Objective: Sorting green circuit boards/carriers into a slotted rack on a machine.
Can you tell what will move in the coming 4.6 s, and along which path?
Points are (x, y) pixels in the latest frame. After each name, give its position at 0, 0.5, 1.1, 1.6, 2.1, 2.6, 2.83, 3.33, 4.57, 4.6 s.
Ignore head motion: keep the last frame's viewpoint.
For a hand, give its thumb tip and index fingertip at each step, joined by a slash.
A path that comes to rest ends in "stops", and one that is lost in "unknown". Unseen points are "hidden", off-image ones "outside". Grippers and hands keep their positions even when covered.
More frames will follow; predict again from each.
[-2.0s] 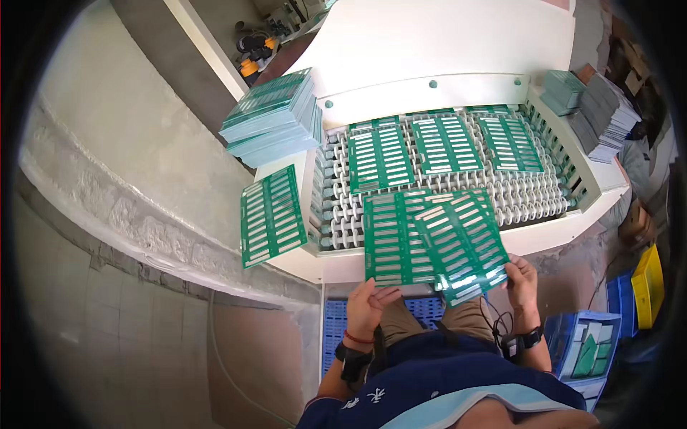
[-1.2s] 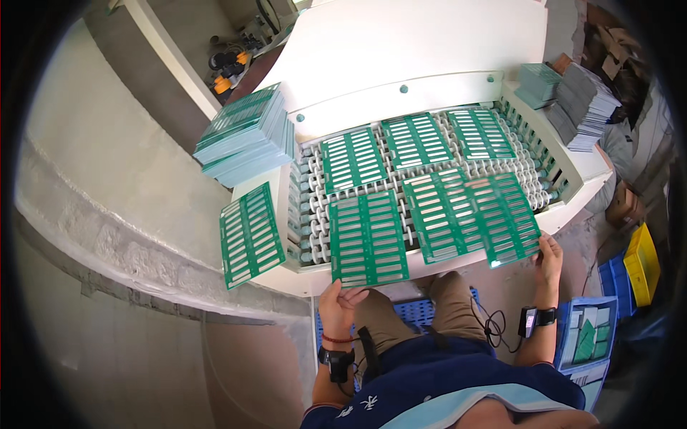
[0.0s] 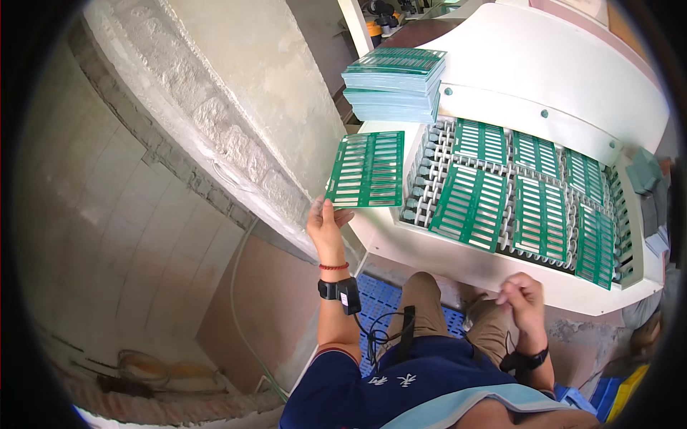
green slotted circuit board: (367, 169) (388, 191) (388, 191) (392, 180) (368, 173) (381, 183) (408, 203) (511, 262) (590, 274) (589, 272)
green slotted circuit board: hidden hidden hidden hidden hidden hidden hidden (501, 254) (562, 243) (562, 243)
left hand: (327, 204)/(328, 198) (429, 115)/(406, 87) (432, 82)/(430, 86) (328, 224)/(342, 211) (316, 196)/(322, 192) (338, 211)/(352, 208) (367, 231)/(380, 228) (432, 272)/(442, 267) (414, 253)/(422, 256) (413, 253)/(421, 257)
right hand: (509, 288)/(506, 292) (506, 286)/(502, 291) (524, 307)/(517, 312) (485, 295)/(482, 300) (436, 215)/(434, 218) (419, 206)/(417, 210) (452, 231)/(448, 234) (532, 304)/(529, 300) (603, 312)/(600, 309) (604, 310)/(601, 307)

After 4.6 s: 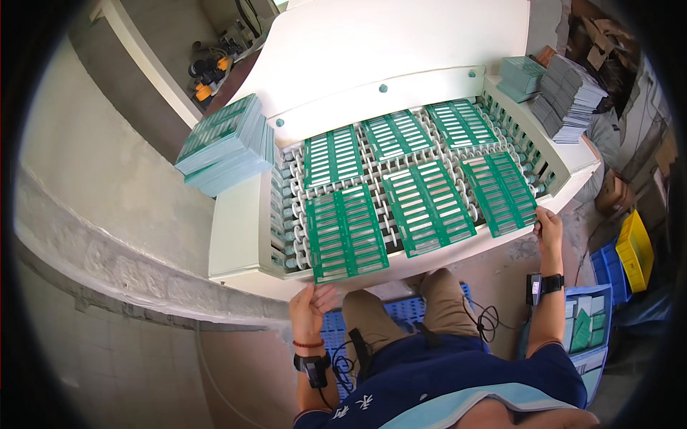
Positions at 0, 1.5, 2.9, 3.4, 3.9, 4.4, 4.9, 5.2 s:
green slotted circuit board: (500, 193) (459, 133) stops
green slotted circuit board: (346, 233) (325, 202) stops
stack of green circuit boards: (219, 132) (212, 147) (243, 284) (236, 261) stops
green slotted circuit board: hidden hidden hidden hidden (221, 287) (232, 281) (350, 279) (396, 273)
left hand: (310, 289)/(322, 286) (220, 182)/(221, 151) (235, 329)/(240, 308) (212, 307)/(220, 298) (241, 320)/(216, 322) (262, 319)/(235, 323) (332, 329)/(351, 309) (366, 302)/(379, 292)
right hand: (541, 212)/(536, 212) (542, 243)/(536, 245) (461, 266)/(459, 272) (304, 273)/(313, 275) (273, 272)/(289, 269) (293, 263)/(304, 259) (432, 271)/(425, 268) (455, 267)/(447, 267)

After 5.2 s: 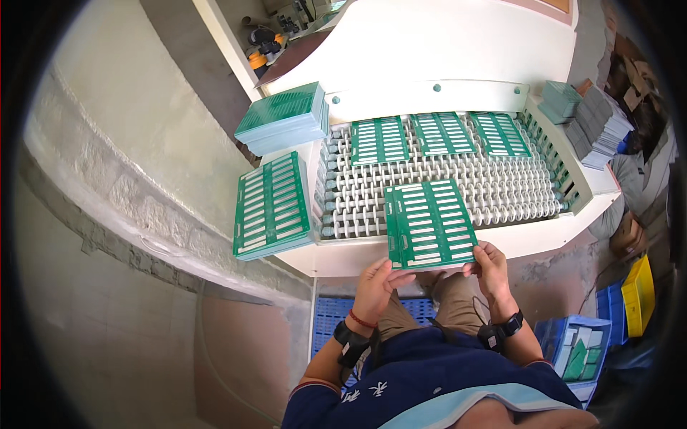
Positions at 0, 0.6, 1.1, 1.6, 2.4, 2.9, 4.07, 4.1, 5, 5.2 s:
green slotted circuit board: (430, 223) (481, 198) (516, 183) stops
green slotted circuit board: hidden (389, 202) (393, 190) (381, 181) stops
green slotted circuit board: hidden (460, 197) (453, 180) stops
green slotted circuit board: hidden hidden hidden hidden hidden hidden hidden hidden (389, 247) (383, 267)
green slotted circuit board: hidden hidden hidden hidden hidden hidden (373, 279) (381, 282) (476, 262) (462, 270)
left hand: (390, 265)/(404, 258) (348, 254)/(347, 254) (374, 253)/(374, 236) (377, 244)/(372, 227) (251, 257)/(237, 254) (247, 246)/(233, 241) (354, 294)/(369, 282) (361, 296)/(381, 286) (339, 275)/(350, 274) (297, 282)/(276, 274)
right hand: (479, 249)/(471, 250) (516, 232)/(513, 233) (557, 224)/(559, 222) (484, 226)/(487, 213) (344, 237)/(346, 222) (302, 235)/(309, 225) (441, 268)/(431, 267) (447, 275)/(438, 273) (511, 265)/(505, 258) (537, 270)/(531, 265)

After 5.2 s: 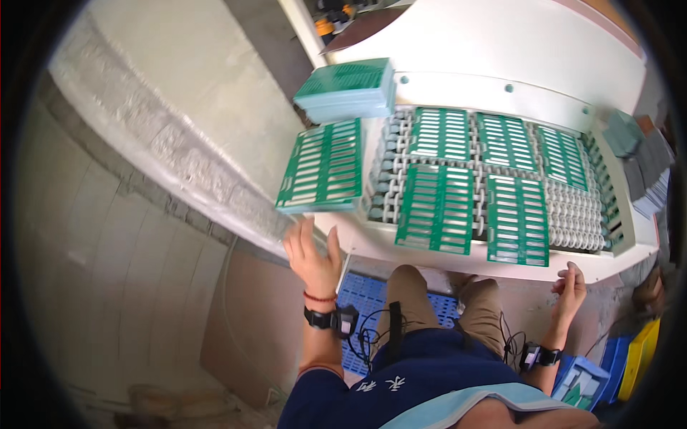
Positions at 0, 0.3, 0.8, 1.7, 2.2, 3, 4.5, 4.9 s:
green slotted circuit board: hidden (313, 181) (452, 267) (576, 211) (569, 172) stops
green slotted circuit board: hidden hidden hidden hidden hidden (378, 224) (529, 240) (517, 239)
left hand: (332, 232)/(312, 219) (315, 223)/(309, 210) (426, 310)/(436, 300) (277, 218)/(265, 212) (296, 214)/(277, 212) (354, 272)/(357, 247) (388, 266)/(398, 262) (339, 255)/(314, 245)
right hand: (574, 271)/(569, 266) (552, 269)/(545, 271) (490, 286)/(478, 284) (581, 241)/(583, 238) (401, 213)/(405, 206) (450, 236)/(444, 245) (544, 282)/(533, 284) (563, 284)/(556, 280)

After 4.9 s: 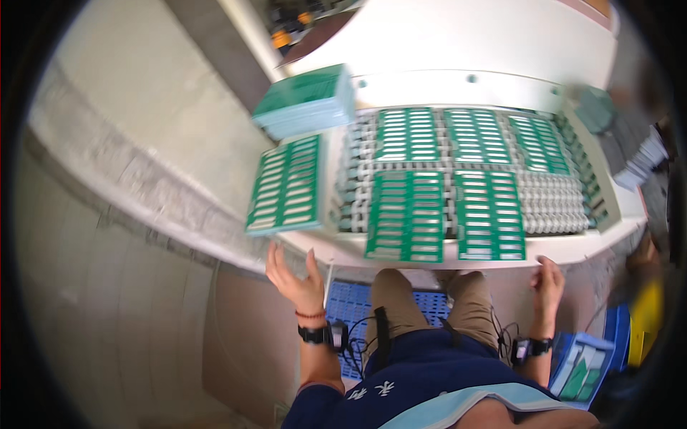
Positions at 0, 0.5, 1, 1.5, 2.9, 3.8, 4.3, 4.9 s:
green slotted circuit board: hidden (276, 204) (280, 217) (437, 270) (550, 176) stops
green slotted circuit board: hidden hidden hidden hidden hidden (425, 258) (437, 253) (499, 237)
left hand: (310, 255)/(283, 248) (291, 247)/(285, 235) (284, 247)/(279, 235) (418, 299)/(429, 287) (270, 245)/(252, 240) (394, 305)/(415, 293) (400, 301)/(408, 292) (370, 275)/(376, 270)
right hand: (548, 264)/(541, 261) (523, 273)/(516, 279) (502, 282)/(496, 287) (477, 286)/(466, 286) (371, 236)/(374, 229) (472, 283)/(467, 287) (472, 288)/(465, 284) (530, 273)/(521, 272)

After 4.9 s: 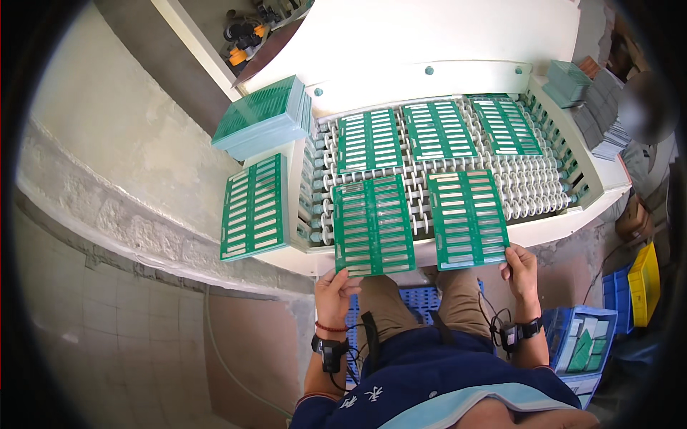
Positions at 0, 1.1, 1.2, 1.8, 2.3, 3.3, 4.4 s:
green slotted circuit board: (372, 225) (368, 198) stops
green slotted circuit board: (468, 218) (450, 188) stops
green slotted circuit board: hidden (328, 243) (341, 245) (524, 186) (517, 167) stops
green slotted circuit board: hidden hidden hidden hidden hidden (259, 217) (409, 253)
left hand: (343, 274)/(349, 268) (326, 294)/(333, 284) (339, 296)/(346, 285) (348, 283)/(340, 271) (234, 271)/(220, 267) (260, 266)/(238, 265) (383, 306)/(390, 300)
right hand: (511, 251)/(502, 251) (476, 268)/(470, 270) (468, 274)/(462, 275) (557, 201)/(549, 205) (546, 196)/(546, 194) (305, 223)/(314, 225) (461, 284)/(454, 284)

